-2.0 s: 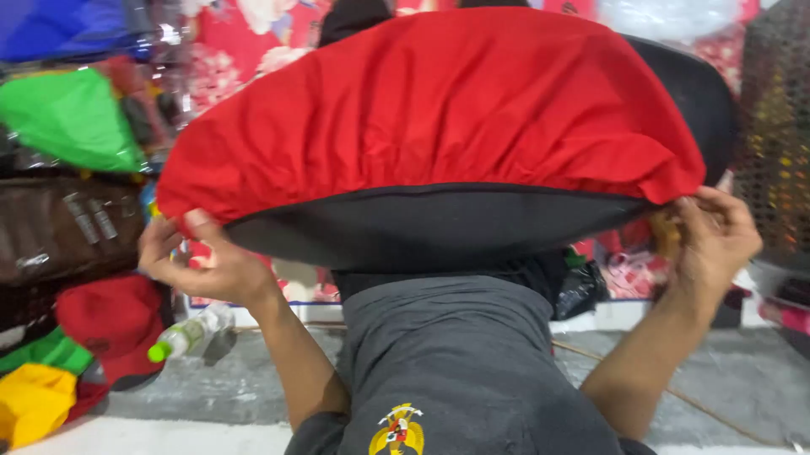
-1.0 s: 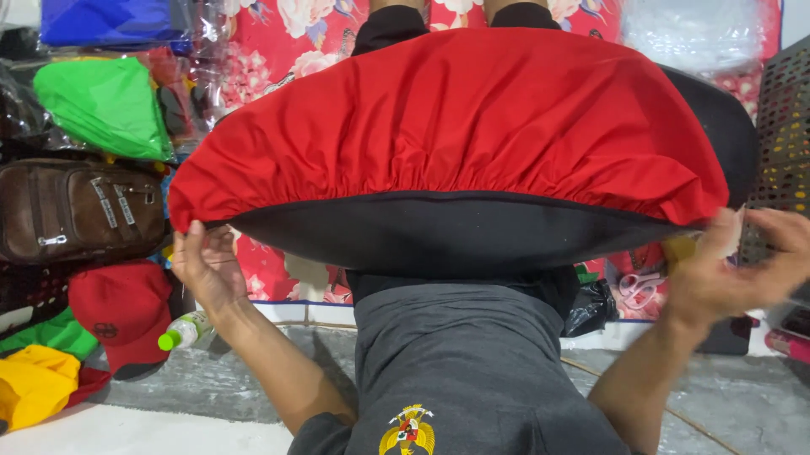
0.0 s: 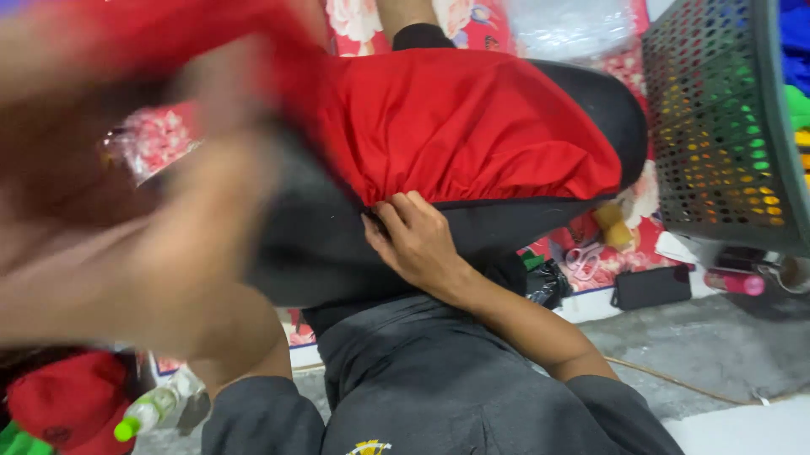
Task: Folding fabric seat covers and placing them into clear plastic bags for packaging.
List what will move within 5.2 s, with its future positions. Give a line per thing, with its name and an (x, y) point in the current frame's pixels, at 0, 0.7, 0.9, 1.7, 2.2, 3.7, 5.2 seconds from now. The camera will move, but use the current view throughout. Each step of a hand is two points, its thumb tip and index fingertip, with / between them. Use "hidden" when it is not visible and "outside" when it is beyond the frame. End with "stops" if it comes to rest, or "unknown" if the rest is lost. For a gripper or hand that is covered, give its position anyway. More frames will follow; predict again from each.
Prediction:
red fabric seat cover with black trim: (405, 114) (477, 109) (478, 100) (477, 116) (475, 118) (471, 118) (475, 112)
left hand: (123, 168)/(164, 145) (639, 193)/(636, 200) (593, 177)/(610, 163) (384, 201)/(388, 202) (381, 200)/(384, 207) (378, 199)/(382, 206) (390, 183)/(388, 187)
right hand: (372, 213)/(385, 225) (419, 207)/(428, 214) (409, 212)/(416, 218) (601, 194)/(632, 182) (639, 182)/(647, 175) (633, 181)/(642, 174) (651, 165)/(662, 163)

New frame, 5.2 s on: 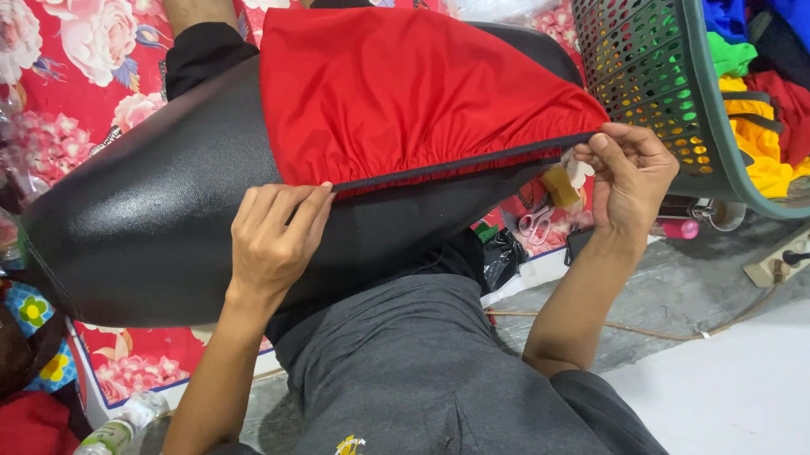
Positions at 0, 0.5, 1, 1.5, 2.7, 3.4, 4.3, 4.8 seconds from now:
red fabric seat cover with black trim: (411, 95) (412, 94) (407, 87) (410, 86) (404, 86) (405, 97) (398, 106) (398, 103)
left hand: (329, 184)/(325, 190) (343, 191)/(339, 192) (421, 158)/(419, 168) (413, 143)/(409, 154) (421, 164)/(413, 168) (395, 185)/(392, 187) (326, 203)/(325, 198) (315, 209)/(315, 202)
right hand: (595, 133)/(605, 131) (586, 138)/(593, 132) (604, 140)/(602, 132) (609, 136)/(607, 128) (621, 129)/(622, 120) (576, 155)/(590, 147) (558, 159)/(567, 155) (549, 161)/(561, 149)

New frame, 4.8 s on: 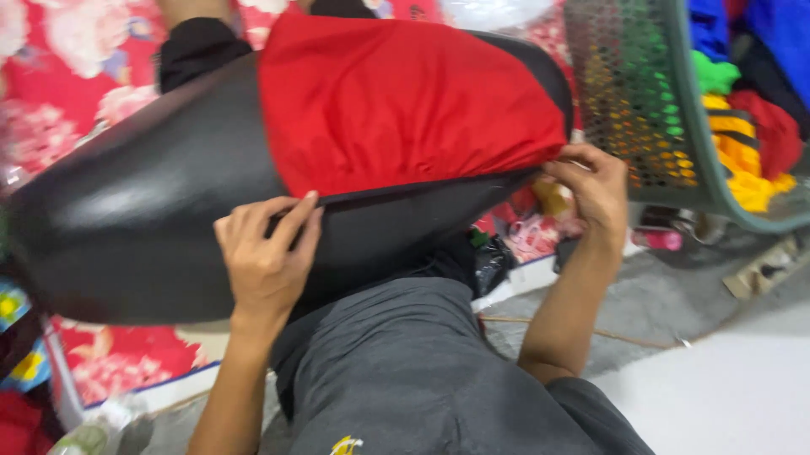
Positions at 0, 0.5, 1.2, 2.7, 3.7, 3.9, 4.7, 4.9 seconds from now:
red fabric seat cover with black trim: (399, 104) (405, 100) (356, 117) (366, 126) (362, 129) (337, 130) (304, 152) (305, 161)
left hand: (312, 205)/(313, 197) (306, 210)/(315, 190) (219, 206)/(225, 202) (198, 105)/(199, 114) (262, 246)/(244, 230) (189, 202)/(186, 184) (343, 289)/(369, 274) (350, 296)/(372, 277)
right hand: (544, 168)/(555, 157) (546, 162)/(557, 155) (521, 190)/(535, 176) (536, 111)/(543, 85) (526, 197)/(538, 174) (493, 222)/(502, 190) (376, 323)/(370, 295) (372, 329)/(365, 290)

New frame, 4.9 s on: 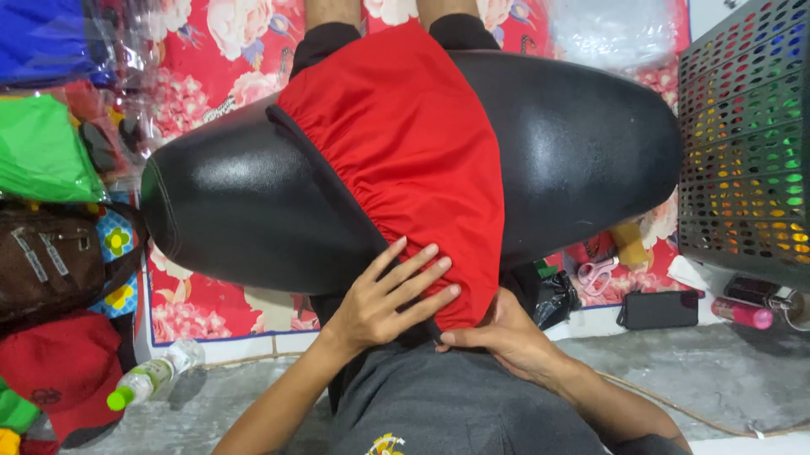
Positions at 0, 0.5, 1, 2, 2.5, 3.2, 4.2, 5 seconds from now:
red fabric seat cover with black trim: (411, 164) (410, 172) (412, 196) (409, 199) (403, 195) (407, 185) stops
left hand: (431, 297)/(455, 285) (414, 315)/(441, 298) (417, 276)/(392, 284) (376, 244)/(382, 267) (386, 230)/(356, 202) (374, 193)/(357, 170) (383, 207)/(384, 205) (352, 275)/(389, 247)
right hand: (439, 334)/(436, 296) (482, 296)/(488, 257) (439, 269)/(436, 263) (428, 234)/(429, 244) (429, 219)/(435, 223) (440, 195)/(444, 173) (454, 194)/(445, 190) (458, 191)/(444, 188)

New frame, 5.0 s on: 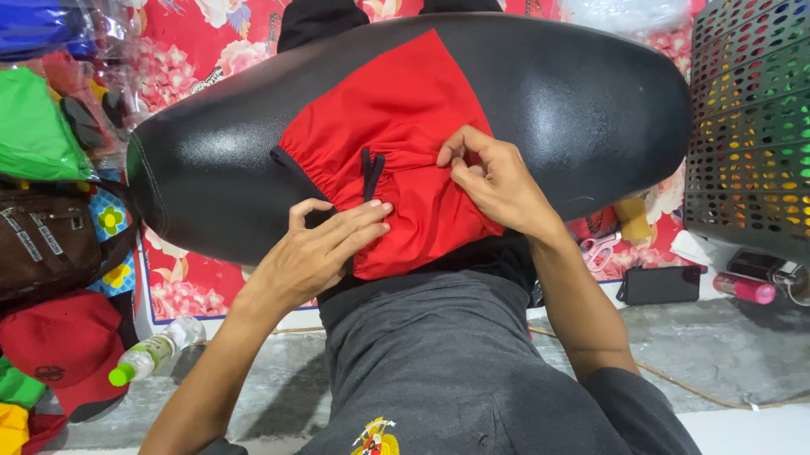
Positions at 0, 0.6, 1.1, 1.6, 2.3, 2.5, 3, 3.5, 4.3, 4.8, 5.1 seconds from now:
red fabric seat cover with black trim: (399, 158) (398, 155) (393, 132) (389, 123) (391, 118) (387, 118) (372, 120) (367, 122) (372, 115) stops
left hand: (348, 252)/(384, 222) (356, 211)/(349, 209) (322, 148)/(327, 183) (303, 128)/(288, 162) (330, 117)/(299, 143) (328, 115)/(296, 133) (318, 110)/(286, 119) (303, 104)/(284, 124) (297, 111)/(268, 124) stops
right hand: (457, 163)/(442, 160) (487, 234)/(461, 162) (452, 105)/(444, 108) (465, 62)/(449, 79) (440, 28)/(482, 70) (435, 26)/(465, 66) (415, 42)/(442, 54) (412, 42)/(439, 61) (447, 42)/(465, 50) (464, 119)/(480, 87) (479, 111)/(467, 82)

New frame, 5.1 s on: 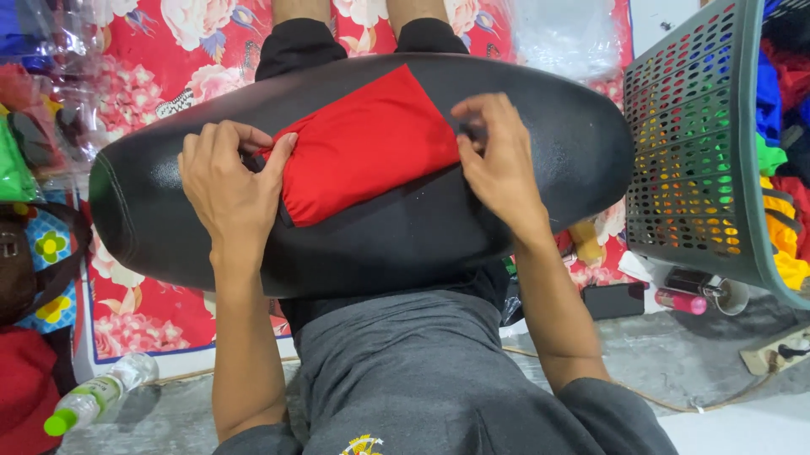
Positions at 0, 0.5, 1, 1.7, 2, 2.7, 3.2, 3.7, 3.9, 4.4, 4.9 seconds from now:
left hand: (288, 133)/(261, 150) (286, 130)/(265, 149) (282, 140)/(271, 150) (279, 148)/(268, 144) (283, 149)/(268, 143) (379, 153)/(340, 103) (384, 169)/(320, 103) (385, 169)/(317, 105) (382, 170)/(315, 106) (375, 176)/(317, 114) (384, 171)/(312, 106)
right hand: (463, 141)/(454, 116) (343, 181)/(327, 115) (345, 186)/(329, 118) (342, 186)/(328, 121) (347, 168)/(344, 100) (362, 162)/(359, 93) (362, 155)/(360, 90) (383, 126)/(373, 79) (371, 120)/(368, 70) (343, 166)/(337, 102) (388, 92)/(384, 47)

